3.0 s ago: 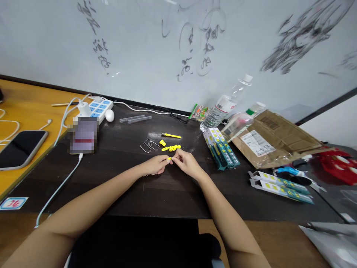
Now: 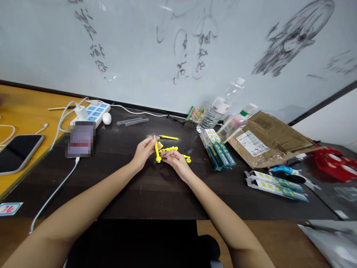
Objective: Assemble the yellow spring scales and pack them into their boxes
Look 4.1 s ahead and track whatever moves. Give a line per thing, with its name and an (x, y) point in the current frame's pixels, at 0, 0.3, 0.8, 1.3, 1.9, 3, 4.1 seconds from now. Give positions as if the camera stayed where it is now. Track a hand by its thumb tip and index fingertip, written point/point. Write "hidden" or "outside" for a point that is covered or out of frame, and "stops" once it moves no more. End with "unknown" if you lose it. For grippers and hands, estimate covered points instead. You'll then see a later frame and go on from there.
yellow scale rod with spring and hook: (157, 152) (152, 154) (150, 161) (148, 167) hidden (159, 158) hidden
flat yellow slotted spring holder: (185, 156) (185, 156) (185, 156) (183, 156) (182, 154) (175, 156) (170, 157)
left hand: (168, 136)/(170, 135) (168, 139)/(172, 137) (173, 144)/(175, 145) (174, 148)/(172, 146) (174, 149)/(173, 147) (176, 152)/(175, 150) (175, 155)/(177, 155)
right hand: (178, 153)/(179, 154) (185, 147)/(186, 149) (196, 146)/(194, 146) (199, 152)/(197, 152) (197, 153)/(198, 152) (181, 152)/(180, 153) (182, 154)/(178, 154)

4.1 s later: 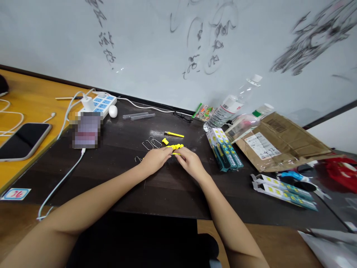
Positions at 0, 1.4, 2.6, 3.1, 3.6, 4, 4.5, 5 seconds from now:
yellow scale rod with spring and hook: hidden hidden hidden hidden (153, 167) (158, 163) (161, 167) (159, 165)
flat yellow slotted spring holder: (176, 154) (177, 157) (175, 156) (173, 153) (177, 154) (180, 148) (180, 150) (175, 146)
left hand: (180, 152)/(182, 152) (180, 150)/(180, 150) (182, 151)/(180, 150) (183, 149)/(181, 149) (185, 147)/(181, 148) (185, 147)/(181, 148) (187, 148)/(188, 154) (185, 146)/(181, 149)
right hand: (187, 151)/(183, 151) (184, 150)/(184, 152) (184, 152)/(183, 153) (186, 149)/(185, 153) (185, 149)/(186, 150) (188, 147)/(189, 147) (190, 147)/(188, 145) (188, 148)/(187, 144)

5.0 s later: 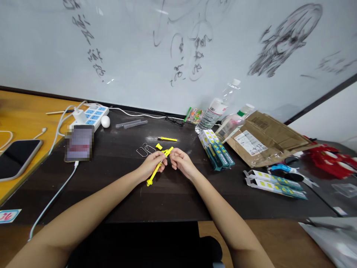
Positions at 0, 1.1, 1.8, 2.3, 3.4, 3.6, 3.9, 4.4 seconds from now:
yellow scale rod with spring and hook: (155, 173) (149, 171) (150, 172) (150, 172) (152, 181) (150, 183) (150, 182) (153, 178)
flat yellow slotted spring holder: (168, 152) (144, 145) (146, 145) (147, 145) (169, 159) stops
clear plastic scale tube: (136, 124) (136, 124) (136, 124) (120, 117) (183, 151) (184, 152) (183, 151) (177, 152)
clear plastic scale tube: (128, 123) (128, 123) (128, 123) (122, 118) (187, 146) (187, 146) (186, 150) (186, 150)
left hand: (179, 151)/(176, 154) (156, 144)/(155, 148) (158, 145)/(156, 148) (158, 144)/(157, 147) (182, 159)/(176, 161) (182, 160)/(177, 162) (181, 159)/(177, 161) (175, 161)/(177, 155)
right hand: (182, 153)/(181, 148) (151, 127)/(143, 120) (143, 127)/(138, 117) (145, 121)/(142, 117) (207, 132)/(200, 139) (206, 131)/(200, 139) (196, 134)/(191, 141) (190, 138)/(185, 144)

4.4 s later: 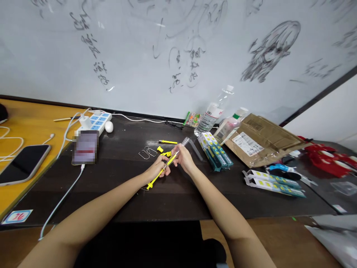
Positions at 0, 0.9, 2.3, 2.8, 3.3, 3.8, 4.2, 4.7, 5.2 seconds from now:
yellow scale rod with spring and hook: (156, 179) (164, 164) (162, 161) (163, 161) (170, 155) (176, 152) stops
flat yellow slotted spring holder: (171, 159) (176, 153) (181, 147) (180, 145) (186, 138) (192, 135) stops
clear plastic scale tube: (178, 150) (181, 149) (175, 151) (176, 149) (180, 144) stops
left hand: (176, 161)/(178, 156) (180, 157)/(177, 163) (172, 146)/(174, 150) (170, 144)/(177, 150) (174, 147)/(176, 150) (181, 155)/(180, 161) stops
right hand: (190, 140)/(186, 145) (194, 137)/(188, 144) (174, 158)/(175, 155) (176, 154)/(176, 154) (181, 149)/(181, 148) (186, 145)/(187, 146) (184, 149)/(184, 149) (184, 149)/(184, 144) (182, 148)/(183, 148)

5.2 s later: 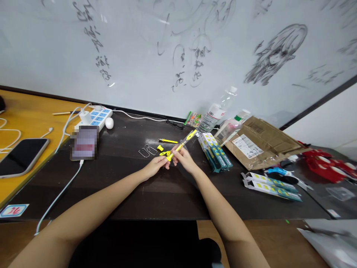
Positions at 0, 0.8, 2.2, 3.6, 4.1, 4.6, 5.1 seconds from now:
yellow scale rod with spring and hook: (175, 152) (177, 151) (176, 152) (160, 145) stops
flat yellow slotted spring holder: (191, 135) (191, 133) (192, 138) (178, 139) stops
clear plastic scale tube: (184, 142) (184, 142) (184, 145) (169, 143) stops
left hand: (180, 154)/(179, 161) (182, 156)/(183, 161) (180, 155)/(180, 160) (162, 140)/(162, 150) stops
right hand: (183, 147)/(183, 148) (184, 147)/(185, 148) (184, 145)/(184, 151) (196, 148)/(193, 146) (191, 150)/(188, 147) (186, 156)/(185, 156) (201, 138)/(203, 140)

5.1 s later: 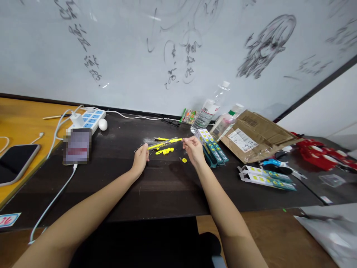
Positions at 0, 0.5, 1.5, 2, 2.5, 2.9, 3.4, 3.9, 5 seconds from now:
yellow scale end cap: (167, 150) (167, 150) (167, 150) (167, 150) (167, 150) (167, 150) (167, 150) (167, 150) (187, 139)
right hand: (196, 135)/(199, 137) (195, 136)/(199, 138) (193, 138)/(193, 139) (194, 138)/(195, 138) (195, 136)/(196, 139) (194, 136)/(196, 136) (186, 146)/(183, 143) (185, 147)/(183, 144) (199, 134)/(202, 134)

